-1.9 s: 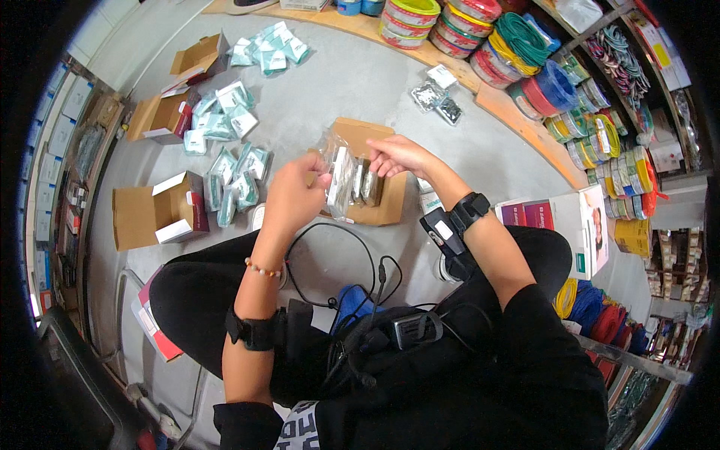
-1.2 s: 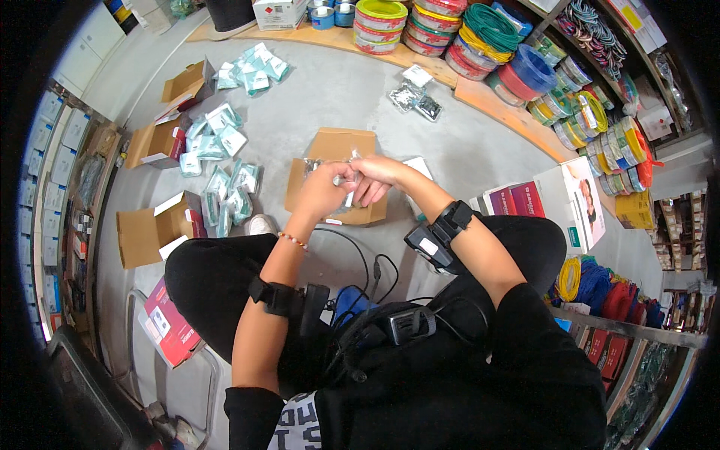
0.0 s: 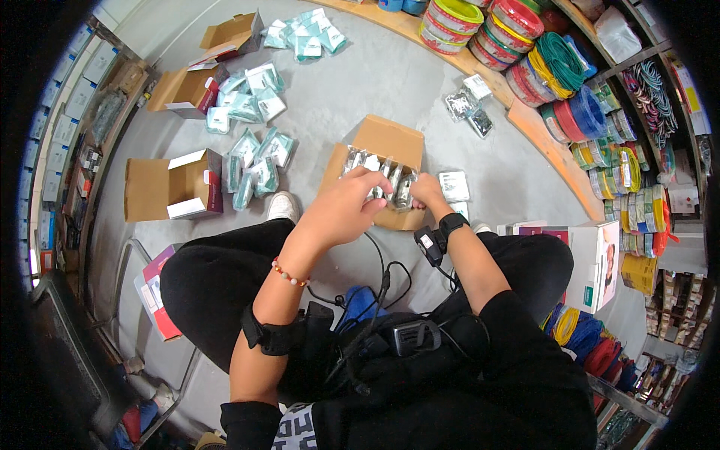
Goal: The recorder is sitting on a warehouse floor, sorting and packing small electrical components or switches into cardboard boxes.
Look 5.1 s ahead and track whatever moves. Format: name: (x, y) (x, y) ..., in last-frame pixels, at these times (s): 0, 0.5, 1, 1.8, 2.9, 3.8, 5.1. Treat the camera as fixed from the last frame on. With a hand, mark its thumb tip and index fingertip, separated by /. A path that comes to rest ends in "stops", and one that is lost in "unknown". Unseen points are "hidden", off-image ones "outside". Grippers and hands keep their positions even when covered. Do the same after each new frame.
switch in clear plastic bag: (374, 193) (372, 187) (394, 190) (397, 195) hidden hidden hidden
left hand: (377, 199)/(381, 188) (384, 191)/(385, 184) (395, 196)/(380, 192) (395, 195)/(387, 200) (367, 182)/(355, 182) (373, 189)/(365, 190) (329, 185)/(341, 199)
right hand: (415, 185)/(413, 193) (409, 180)/(414, 192) (404, 192)/(408, 200) (405, 195)/(409, 196) (383, 188)/(391, 187) (389, 188)/(394, 185) (418, 174)/(416, 186)

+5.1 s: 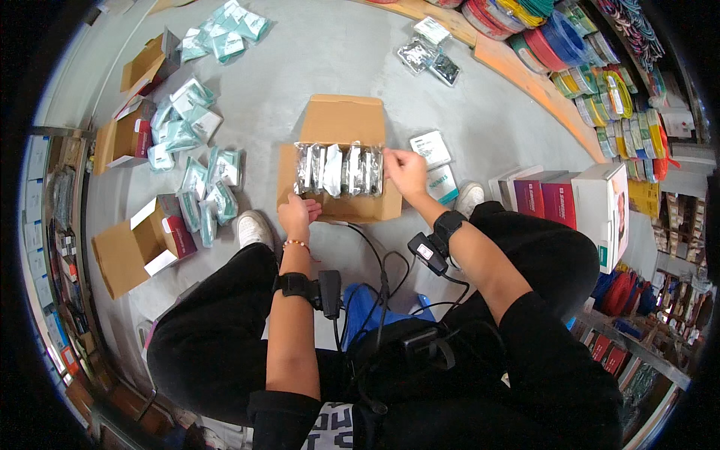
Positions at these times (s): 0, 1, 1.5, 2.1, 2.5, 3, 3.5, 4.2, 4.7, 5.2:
open brown cardboard box of switches: (341, 164) (342, 164) (343, 166) (342, 167) (350, 169) (351, 184) stops
left hand: (293, 187)/(311, 197) (293, 188)/(323, 191) (284, 183)/(312, 192) (290, 187)/(314, 201) (363, 191)/(376, 216) (233, 85)/(269, 91) (266, 162)/(257, 140) (259, 200)/(256, 174) (254, 191)/(253, 168) (257, 188)/(255, 163)
right hand: (385, 151)/(387, 164) (341, 232)/(351, 193) (353, 225)/(362, 203) (357, 227)/(358, 219) (382, 230)/(379, 216) (412, 155)/(414, 158) (466, 153)/(470, 151) (446, 108)/(443, 95) (438, 103)/(441, 87) (445, 94)/(461, 79)

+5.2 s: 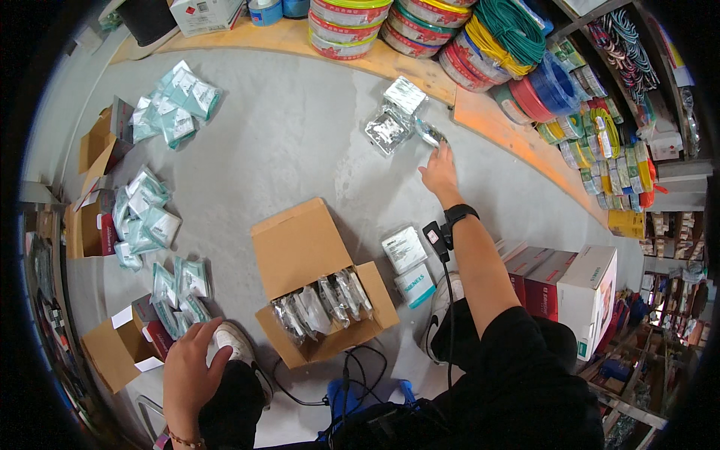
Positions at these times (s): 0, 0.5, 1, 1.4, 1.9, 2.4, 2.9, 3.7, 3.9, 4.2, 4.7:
bagged white and blue Sienels switch: (430, 134) (427, 165) (435, 143) (429, 169) (409, 159) (304, 435) (334, 445) (348, 449) (329, 432) outside outside
left hand: (225, 351)/(216, 321) (227, 352)/(217, 324) (231, 347)/(222, 317) (228, 341)/(218, 310) (228, 346)/(216, 318) (269, 412)/(263, 365) (278, 410)/(282, 392) (281, 424)/(298, 417) (292, 420)/(286, 415) (308, 413)/(300, 415) (302, 422)/(302, 413)
right hand: (419, 167)/(437, 146) (421, 201)/(430, 176) (422, 170)/(435, 152) (427, 184)/(436, 171) (424, 158)/(420, 157) (359, 380)/(338, 336) (370, 389)/(349, 366) (374, 382)/(343, 359) (372, 349)/(362, 307) (356, 402)/(336, 355) (356, 387)/(359, 381)

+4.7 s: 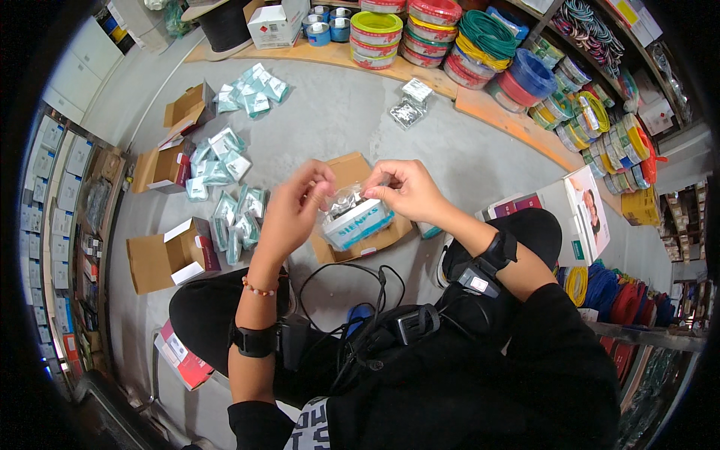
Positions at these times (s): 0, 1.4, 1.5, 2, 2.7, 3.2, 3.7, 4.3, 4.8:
bagged white and blue Sienels switch: (356, 219) (357, 199) (358, 201) (365, 195) (360, 196) (364, 191) (360, 191) (359, 193) (361, 205)
left hand: (328, 185)/(330, 182) (314, 174)/(317, 182) (315, 174)/(319, 181) (318, 176)/(325, 172) (323, 183)/(320, 173) (327, 188)/(326, 176) stops
right hand: (367, 192)/(370, 191) (380, 176)/(393, 177) (382, 175)/(394, 176) (390, 162)/(395, 166) (379, 164)/(386, 164) (381, 174)/(390, 164) (379, 179)/(399, 173) (377, 179)/(392, 170) (375, 182)/(376, 169)

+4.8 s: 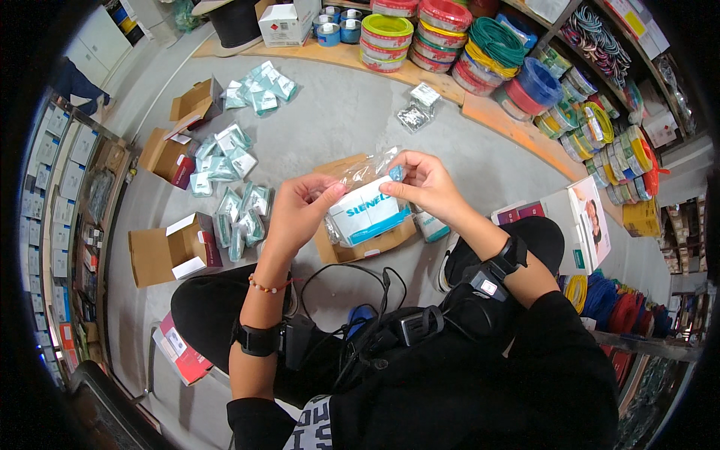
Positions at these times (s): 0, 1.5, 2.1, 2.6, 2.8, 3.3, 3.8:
bagged white and blue Sienels switch: (369, 207) (347, 217) (348, 210) (355, 208) (355, 208) (360, 209) (363, 215)
left hand: (342, 187)/(342, 188) (318, 163)/(329, 174) (304, 159)/(318, 167) (335, 173)/(337, 180) (335, 174)/(338, 175) (327, 174)/(331, 174) (332, 194)/(340, 186)
right hand: (384, 184)/(386, 172) (385, 174)/(366, 176) (374, 213)/(355, 193) (376, 209)/(363, 193) (375, 207)/(360, 196) (372, 209)/(368, 187) (376, 213)/(371, 188)

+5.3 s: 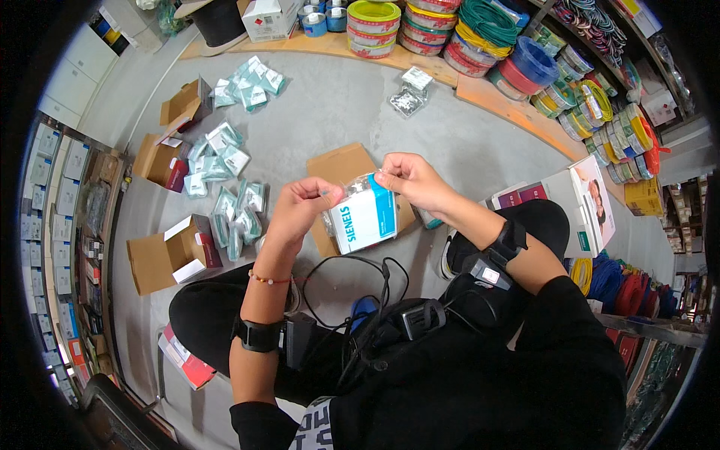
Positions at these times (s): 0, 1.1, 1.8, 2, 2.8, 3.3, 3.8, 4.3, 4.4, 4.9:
bagged white and blue Sienels switch: (362, 214) (367, 204) (363, 217) (353, 223) (345, 233) (341, 235) (359, 231) stops
left hand: (337, 189)/(339, 192) (329, 174)/(338, 170) (212, 191)/(222, 170) (195, 204)/(207, 183) (194, 200)/(207, 177) (194, 198)/(208, 177) (194, 196)/(208, 175) (196, 197)/(210, 176) stops
right hand: (374, 175)/(382, 179) (382, 224)/(355, 168) (362, 227)/(346, 186) (363, 236)/(341, 200) (356, 247)/(335, 214) (353, 248)/(331, 216) (373, 243)/(352, 211) (365, 244)/(347, 210) stops

